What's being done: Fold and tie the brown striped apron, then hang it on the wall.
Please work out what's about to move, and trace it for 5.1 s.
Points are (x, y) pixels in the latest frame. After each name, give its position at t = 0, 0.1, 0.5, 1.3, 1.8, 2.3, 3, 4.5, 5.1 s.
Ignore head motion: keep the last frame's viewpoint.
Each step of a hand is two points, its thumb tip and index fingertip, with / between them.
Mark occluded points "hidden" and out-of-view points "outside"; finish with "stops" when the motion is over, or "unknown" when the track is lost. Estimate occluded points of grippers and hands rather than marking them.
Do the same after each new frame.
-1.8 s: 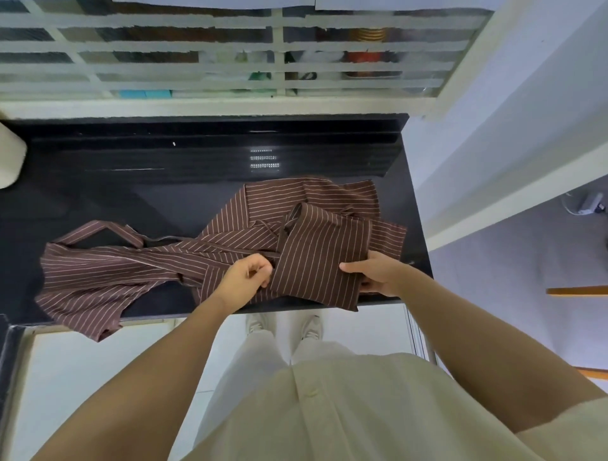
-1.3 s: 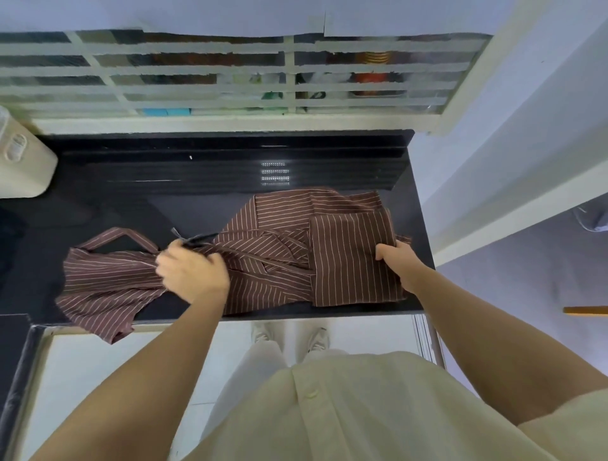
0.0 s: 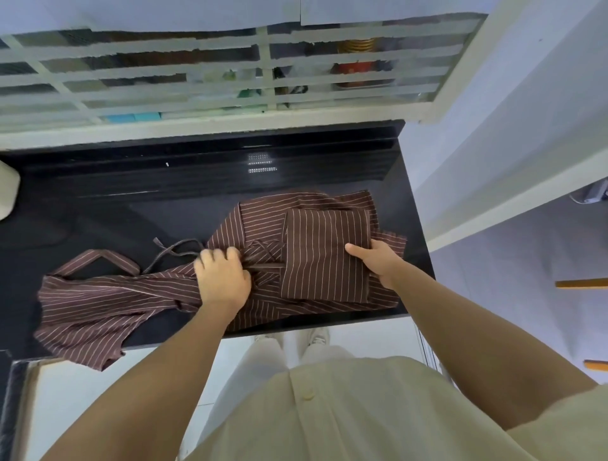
folded brown striped apron: (325, 255) (325, 254) (326, 254) (325, 250) (323, 248) (309, 254) (289, 269) (278, 263) (280, 266)
left hand: (241, 268)/(234, 257) (245, 265)/(242, 241) (317, 299)/(321, 249) (318, 284)/(320, 245) (313, 284)/(319, 243) (283, 286)/(304, 273) (292, 317)/(296, 285) (257, 296)/(263, 289) (276, 287)/(270, 280)
right hand: (345, 242)/(358, 242) (346, 240)/(359, 242) (348, 246)/(360, 239) (335, 277)/(330, 246) (339, 287)/(329, 246) (340, 306)/(323, 254) (335, 265)/(303, 253) (294, 236)/(296, 225) (286, 239)/(287, 234)

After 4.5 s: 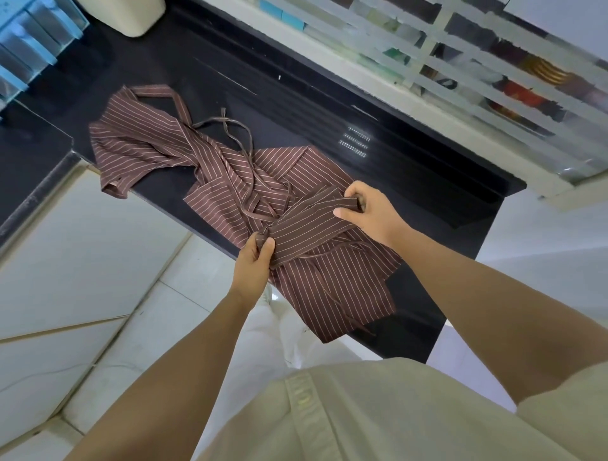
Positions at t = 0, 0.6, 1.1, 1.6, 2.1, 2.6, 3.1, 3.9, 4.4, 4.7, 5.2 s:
folded brown striped apron: (306, 225) (306, 229) (296, 230) (316, 219) (277, 173) (243, 194) (177, 314) (162, 329) (161, 321) (174, 322) (190, 328)
left hand: (269, 238)/(277, 237) (289, 242)/(288, 233) (269, 232)/(274, 221) (300, 244)/(302, 213) (265, 191)/(260, 176) (232, 204)/(243, 196) (171, 321)/(199, 308) (152, 336)/(175, 338) (150, 338)/(175, 310) (161, 336)/(182, 321) (179, 331)/(188, 316)
right hand: (337, 213)/(346, 205) (328, 210)/(332, 207) (314, 200)/(322, 192) (329, 204)/(354, 218) (299, 222)/(310, 217) (303, 203)/(300, 179) (242, 310)/(240, 347) (186, 369)/(177, 366) (187, 345)/(183, 355) (192, 339)/(186, 339) (177, 348)/(204, 324)

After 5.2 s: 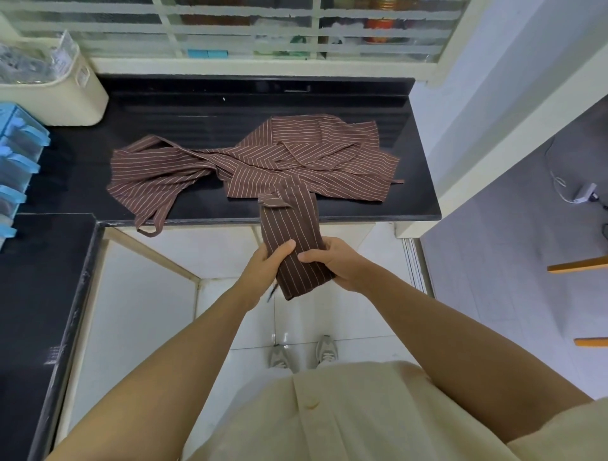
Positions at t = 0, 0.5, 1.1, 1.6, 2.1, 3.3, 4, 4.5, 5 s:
folded brown striped apron: (295, 242) (312, 230) (330, 250) (306, 300) (304, 224) (324, 252) (331, 317) (354, 254) (326, 232)
left hand: (293, 239)/(288, 235) (292, 225)/(300, 241) (329, 237)/(323, 252) (320, 245)/(309, 261) (298, 245)/(306, 252) (316, 241)/(311, 250) (299, 220)/(303, 232) (301, 265)/(295, 275) (296, 274)/(303, 286)
right hand: (296, 258)/(297, 248) (309, 241)/(318, 230) (329, 252)/(330, 247) (327, 291)/(322, 271) (323, 242)/(312, 227) (330, 251)/(331, 250) (339, 304)/(333, 302) (355, 255)/(356, 253) (342, 239)/(331, 235)

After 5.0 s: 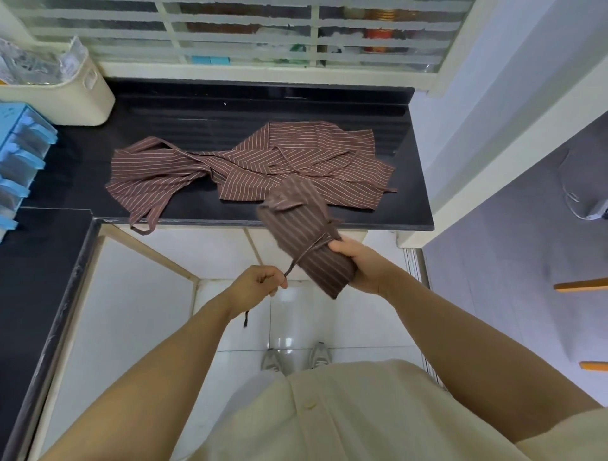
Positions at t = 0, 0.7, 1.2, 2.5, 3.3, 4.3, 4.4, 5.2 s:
folded brown striped apron: (308, 238) (281, 222) (280, 168) (299, 179) (288, 178) (298, 179) (297, 180) (293, 183)
left hand: (277, 278)/(283, 290) (280, 183)/(281, 193) (277, 157)/(274, 155) (294, 195)/(294, 192) (286, 161)/(288, 165) (300, 175)/(301, 167) (299, 185)/(299, 180) (297, 162)/(296, 182)
right hand: (322, 246)/(313, 240) (317, 208)/(307, 210) (298, 157)/(286, 147) (309, 165)/(299, 167) (291, 163)/(282, 169) (292, 148)/(290, 160) (291, 148)/(290, 160) (305, 170)/(303, 173)

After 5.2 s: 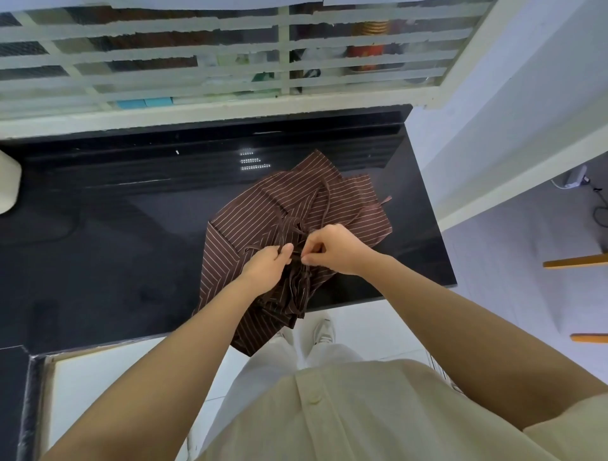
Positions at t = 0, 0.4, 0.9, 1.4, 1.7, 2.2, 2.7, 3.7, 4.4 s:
folded brown striped apron: (290, 271) (286, 273) (284, 271) (285, 264) (283, 271) (280, 279) (285, 283) stops
left hand: (291, 243)/(291, 264) (291, 258)/(294, 264) (283, 253)/(284, 248) (281, 256)/(281, 250) (274, 263)/(277, 256) (254, 272)/(251, 283) (295, 268)/(293, 259) (282, 261)/(288, 249) (288, 262)/(287, 257)
right hand: (303, 256)/(301, 257) (291, 263)/(294, 252) (293, 262)/(284, 250) (312, 234)/(300, 234) (302, 240)/(295, 252) (312, 254)/(310, 261) (307, 252)/(307, 258) (319, 268)/(304, 261) (286, 257)/(290, 257)

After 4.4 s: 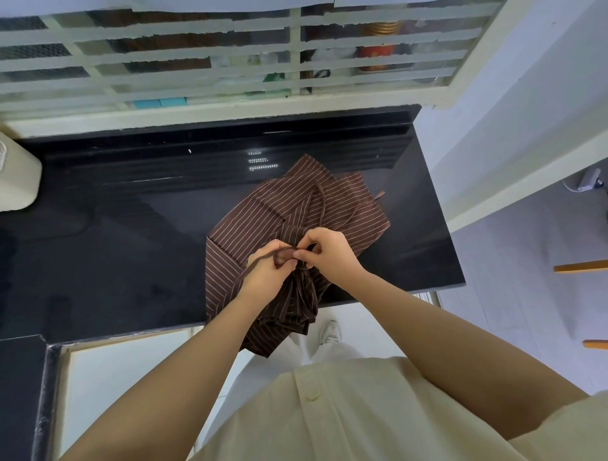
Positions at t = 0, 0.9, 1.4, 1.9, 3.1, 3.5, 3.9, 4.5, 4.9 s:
folded brown striped apron: (295, 281) (295, 280) (295, 276) (291, 273) (311, 222) (311, 221) (303, 228) (301, 219) (287, 209)
loose brown striped apron: (245, 236) (245, 236) (245, 236) (245, 236) (273, 264) (261, 263) (266, 282) (252, 253) (258, 272)
left hand: (297, 258)/(296, 253) (284, 261)/(282, 241) (285, 259)/(283, 260) (269, 268)/(268, 271) (265, 254)/(279, 236) (222, 268)/(205, 264) (209, 305)/(199, 302) (181, 268)/(174, 231) (242, 211)/(242, 204)
right hand: (295, 253)/(299, 253) (297, 262)/(291, 262) (298, 261)/(291, 250) (310, 247)/(305, 242) (326, 208)/(329, 219) (319, 208)/(334, 215) (313, 217)/(325, 219) (311, 205)/(324, 207) (298, 193)/(310, 188)

